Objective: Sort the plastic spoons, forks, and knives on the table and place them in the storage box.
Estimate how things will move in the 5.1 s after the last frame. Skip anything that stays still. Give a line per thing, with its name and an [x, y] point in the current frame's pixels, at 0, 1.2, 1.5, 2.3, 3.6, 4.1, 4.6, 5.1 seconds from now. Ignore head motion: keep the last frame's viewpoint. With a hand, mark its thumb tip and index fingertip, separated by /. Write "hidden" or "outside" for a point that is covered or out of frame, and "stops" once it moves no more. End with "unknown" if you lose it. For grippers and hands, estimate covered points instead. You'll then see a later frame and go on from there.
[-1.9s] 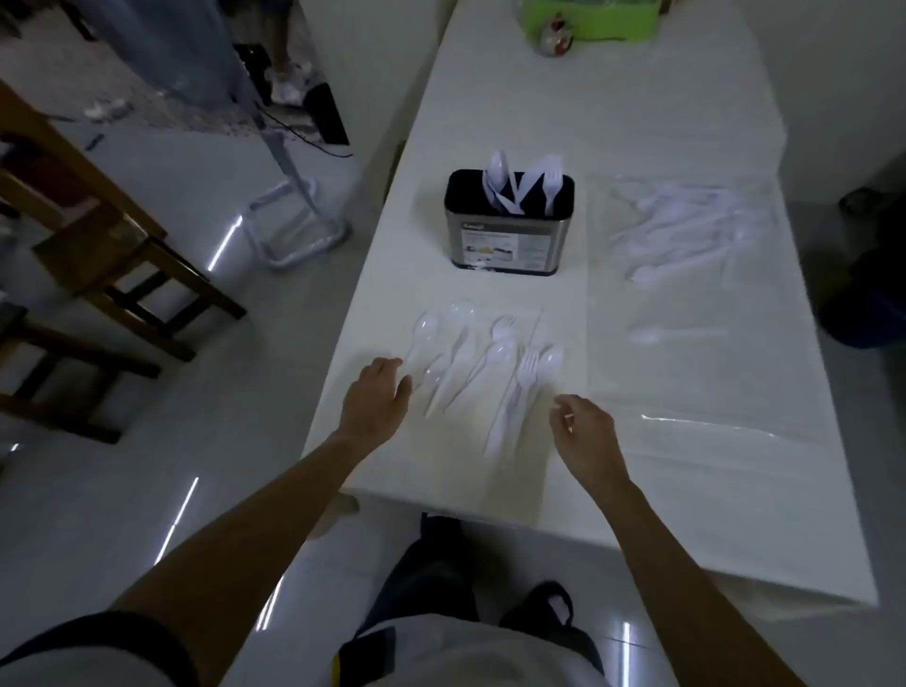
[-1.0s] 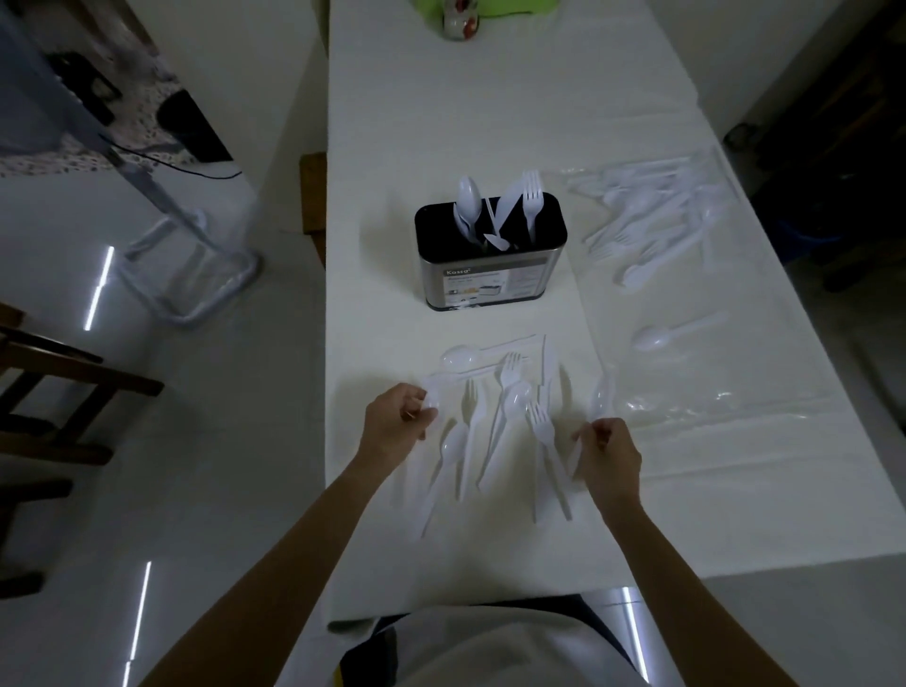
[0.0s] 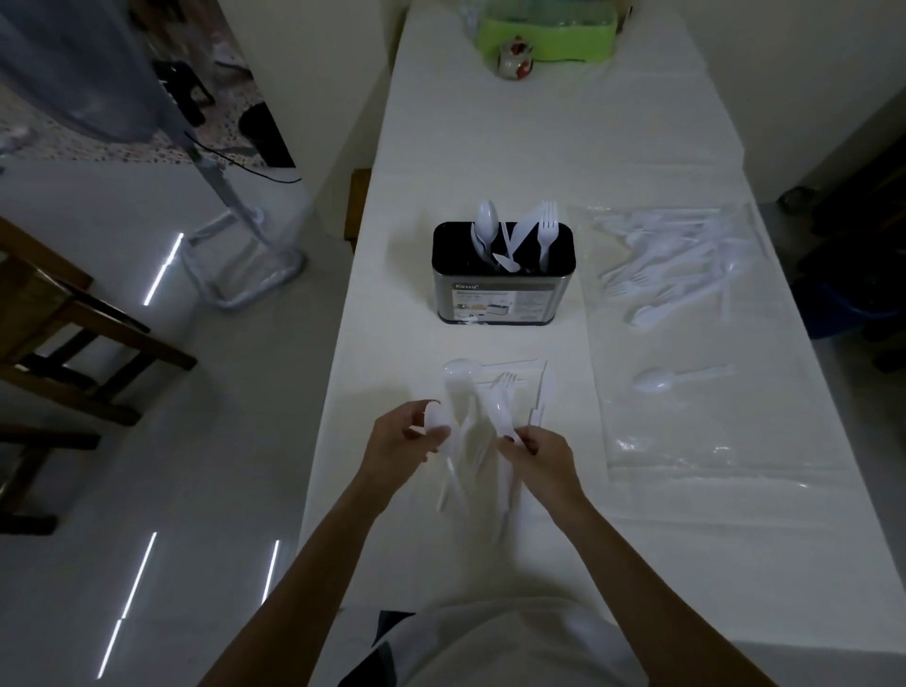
white plastic spoon: [505, 436] [519, 460] [554, 447] [619, 394] [550, 466] [565, 365] [514, 183] [479, 242]
white plastic spoon: [444, 450] [519, 460] [554, 447] [619, 394] [550, 466] [565, 365] [514, 184] [479, 243]
white plastic spoon: [447, 453] [519, 460] [553, 448] [619, 394] [551, 466] [566, 364] [515, 180] [480, 241]
white plastic spoon: [504, 436] [518, 460] [553, 448] [618, 395] [549, 466] [564, 365] [514, 184] [479, 243]
white plastic spoon: [486, 367] [486, 367] [490, 364] [531, 415] [541, 458] [561, 367] [513, 189] [479, 247]
left hand: [449, 426]/[448, 406] [512, 427]/[515, 412] [485, 370]/[483, 354] [501, 394]/[511, 392] [533, 396]/[540, 390] [459, 278]/[466, 262] [432, 254]/[436, 240] [437, 252]/[452, 241]
right hand: [501, 442]/[507, 458] [519, 451]/[496, 476] [549, 453]/[533, 474] [613, 401]/[600, 417] [536, 433]/[513, 450] [557, 349]/[551, 361] [520, 170]/[519, 171] [486, 245]/[485, 242]

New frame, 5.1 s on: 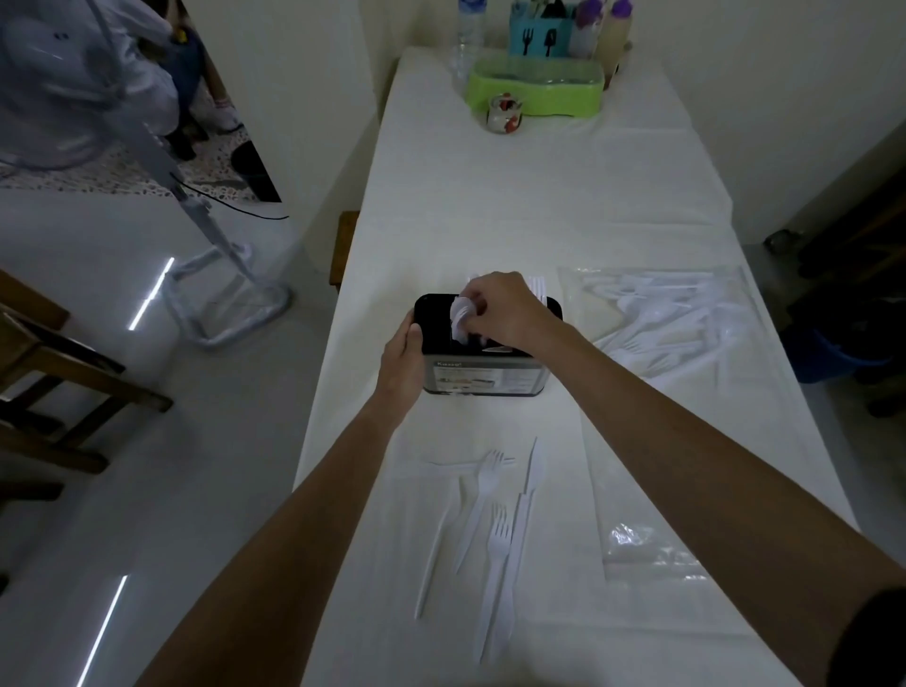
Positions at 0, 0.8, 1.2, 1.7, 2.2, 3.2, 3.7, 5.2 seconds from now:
white plastic knife: [446, 465] [443, 467] [450, 473] [400, 482] [504, 545] [633, 612] [613, 603] [553, 583]
white plastic knife: [531, 482] [531, 482] [530, 493] [516, 491] [521, 524] [634, 612] [612, 603] [552, 582]
white plastic knife: [514, 567] [514, 567] [514, 567] [514, 567] [514, 569] [513, 573] [580, 569] [553, 583]
left hand: [418, 327]/[434, 313] [410, 478]/[404, 457] [409, 481]/[407, 480] [365, 457]/[360, 454] [486, 502]/[486, 485] [532, 513]/[522, 531] [569, 597]/[575, 596] [537, 512]/[545, 489]
right hand: [470, 322]/[469, 317] [523, 536]/[527, 544] [517, 533]/[529, 542] [524, 519]/[528, 531] [535, 559]/[513, 555] [621, 635]/[621, 660] [606, 573]/[580, 573] [537, 560]/[525, 575]

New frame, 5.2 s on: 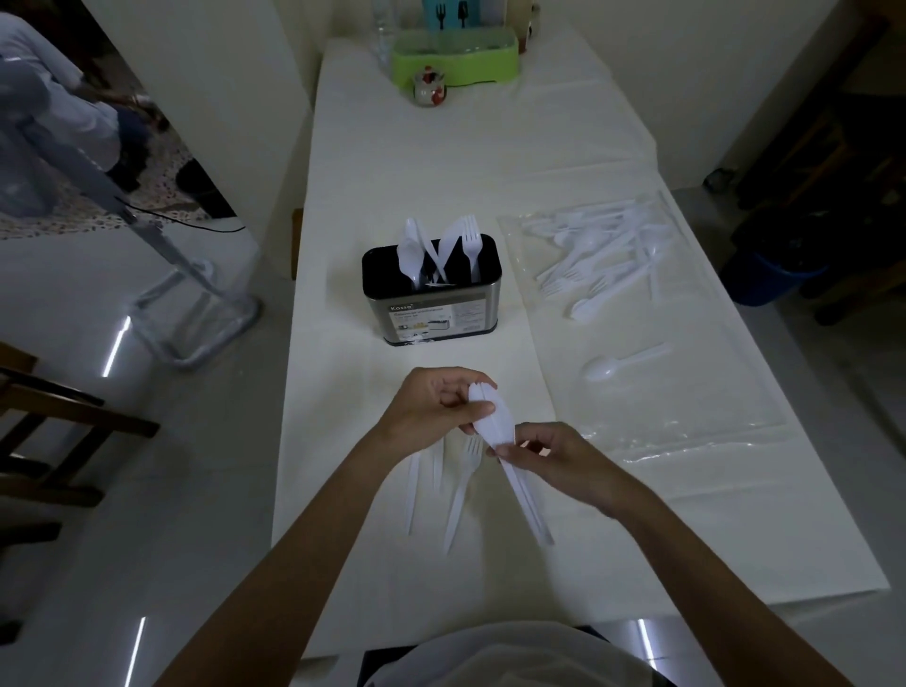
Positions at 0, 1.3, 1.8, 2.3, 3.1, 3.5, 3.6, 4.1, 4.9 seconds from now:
white plastic knife: [510, 460] [436, 268] [441, 249] [441, 251] hidden hidden hidden hidden hidden
white plastic knife: [510, 460] [436, 271] [442, 252] stops
white plastic knife: [510, 460] [432, 256] [437, 236] [438, 240] hidden hidden hidden hidden hidden
white plastic fork: [462, 489] [462, 489] [462, 489] [462, 489] [463, 480] [480, 462] [488, 460] [533, 460] [519, 452]
white plastic fork: [415, 484] [415, 484] [415, 484] [415, 484] [415, 474] [454, 464] [471, 464] [532, 461] [519, 452]
white plastic fork: [439, 460] [439, 460] [439, 460] [439, 460] [439, 460] [439, 460] [439, 460] [455, 415] [491, 445]
left hand: [490, 407]/[495, 388] [367, 282]/[378, 273] [368, 287]/[383, 282] [367, 284]/[384, 283] [417, 432]/[410, 430] [441, 432]/[441, 427] [458, 432]/[455, 425] [479, 405]/[469, 405] [479, 418]/[475, 416]
right hand: [495, 445]/[486, 459] [451, 275]/[435, 279] [432, 251]/[451, 256] [449, 254]/[459, 244] [459, 471]/[470, 495] [479, 461]/[481, 478] [485, 461]/[488, 478] [534, 457]/[513, 471] [503, 448]/[482, 464]

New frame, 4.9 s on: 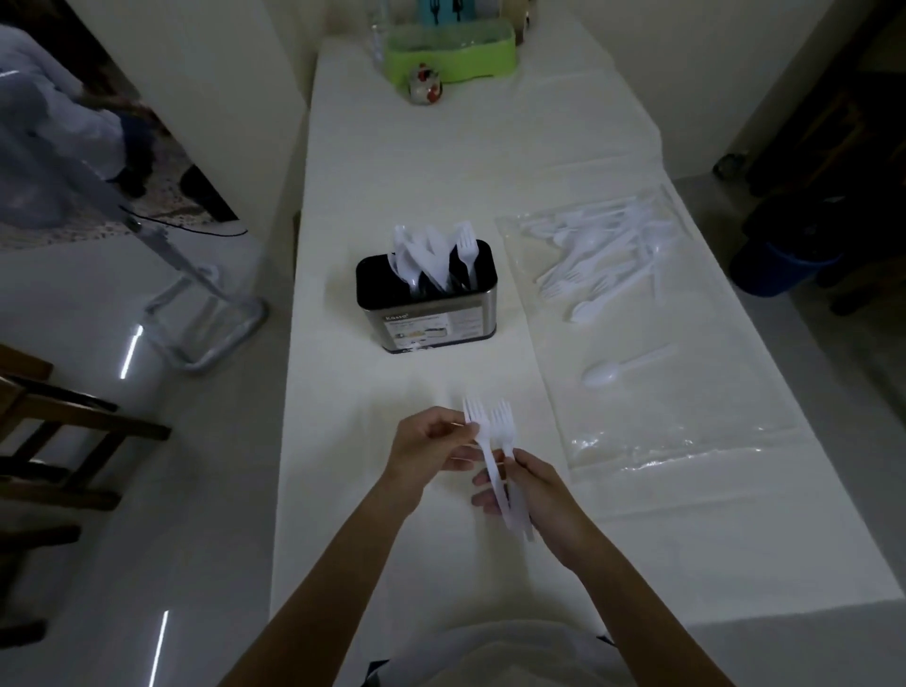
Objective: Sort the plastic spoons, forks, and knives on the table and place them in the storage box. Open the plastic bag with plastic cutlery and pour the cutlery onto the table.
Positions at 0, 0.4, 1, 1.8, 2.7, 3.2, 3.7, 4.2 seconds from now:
white plastic fork: [515, 465] [487, 464] [513, 345] [467, 250] stops
white plastic fork: [515, 465] [487, 466] [514, 344] [463, 243] hidden hidden hidden hidden
white plastic fork: [488, 456] [488, 463] [513, 345] [469, 253] hidden hidden hidden hidden
clear plastic bag: [630, 326] [630, 326] [630, 326] [630, 326] [630, 326] [639, 320] [627, 352] [562, 400]
bunch of white plastic cutlery: [597, 255] [597, 255] [597, 255] [597, 255] [597, 255] [597, 255] [617, 284] [598, 313]
left hand: [475, 429]/[471, 427] [471, 426]/[474, 416] [386, 299]/[387, 286] [362, 293]/[362, 277] [590, 457]/[559, 403] [622, 446]/[599, 414] [593, 455]/[602, 457] [471, 501]/[483, 496]
right hand: [500, 459]/[479, 477] [484, 453]/[466, 478] [515, 319]/[512, 335] [473, 257]/[482, 265] [675, 448]/[687, 395] [715, 437]/[690, 407] [657, 504]/[644, 466] [627, 394]/[626, 363]

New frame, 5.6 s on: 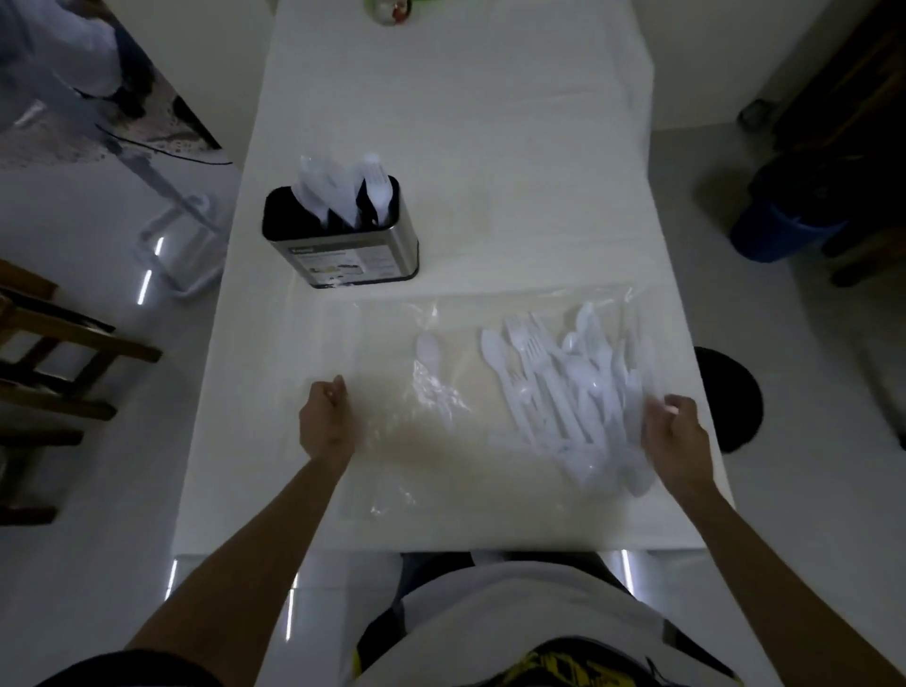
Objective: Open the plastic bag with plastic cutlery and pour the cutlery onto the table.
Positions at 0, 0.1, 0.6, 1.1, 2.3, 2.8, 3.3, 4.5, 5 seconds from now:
clear plastic bag: [488, 404] [495, 410] [500, 402] [516, 357] [565, 367] [580, 365] [552, 374] [539, 370] [532, 366]
bunch of white plastic cutlery: [566, 397] [563, 391] [562, 377] [506, 357] [456, 392] [458, 392] [467, 374] [465, 361] [429, 372]
left hand: [334, 378]/[336, 397] [338, 380]/[337, 396] [350, 384]/[348, 396] [365, 378]/[368, 389] [404, 370]/[402, 388] [409, 373]/[407, 399] [419, 367]/[410, 380] [440, 373]/[402, 339] [357, 371]/[339, 351]
right hand: [656, 394]/[658, 403] [666, 379]/[650, 399] [686, 337]/[680, 365] [688, 272]/[675, 294] [751, 299]/[815, 263] [551, 375]/[599, 332] [400, 447]/[452, 399] [469, 407]/[490, 381] [467, 405]/[481, 383]

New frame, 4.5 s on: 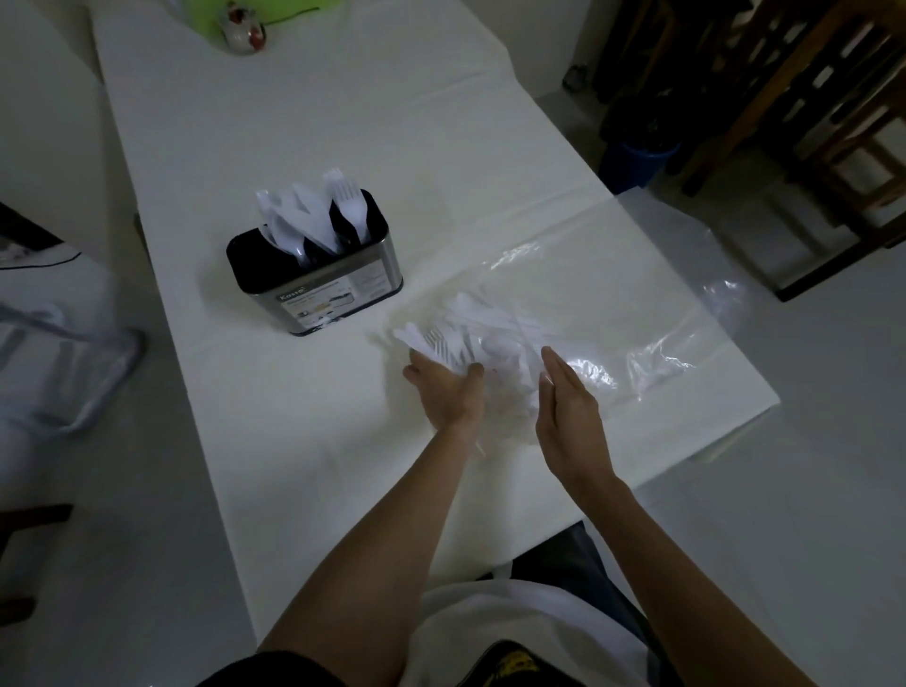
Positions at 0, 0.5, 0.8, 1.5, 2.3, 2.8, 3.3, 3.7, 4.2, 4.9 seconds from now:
bunch of white plastic cutlery: [474, 354] [441, 379] [432, 382] [434, 387] [406, 406] [407, 405] [386, 402] [392, 405] [388, 418] [381, 419]
left hand: [480, 366]/[423, 351] [397, 398]/[365, 388] [393, 416]/[341, 408] [474, 426]/[509, 335] [410, 393]/[450, 378] [459, 423]/[476, 363] [477, 404]/[491, 379] [449, 388]/[466, 373] [368, 377]/[400, 367] [462, 460]/[415, 390]
right hand: [545, 377]/[546, 348] [539, 378]/[535, 355] [540, 374]/[533, 353] [542, 369]/[535, 347] [544, 373]/[536, 350] [538, 374]/[531, 351] [545, 373]/[531, 351] [549, 369]/[535, 348] [541, 372]/[525, 352] [535, 378]/[522, 358]

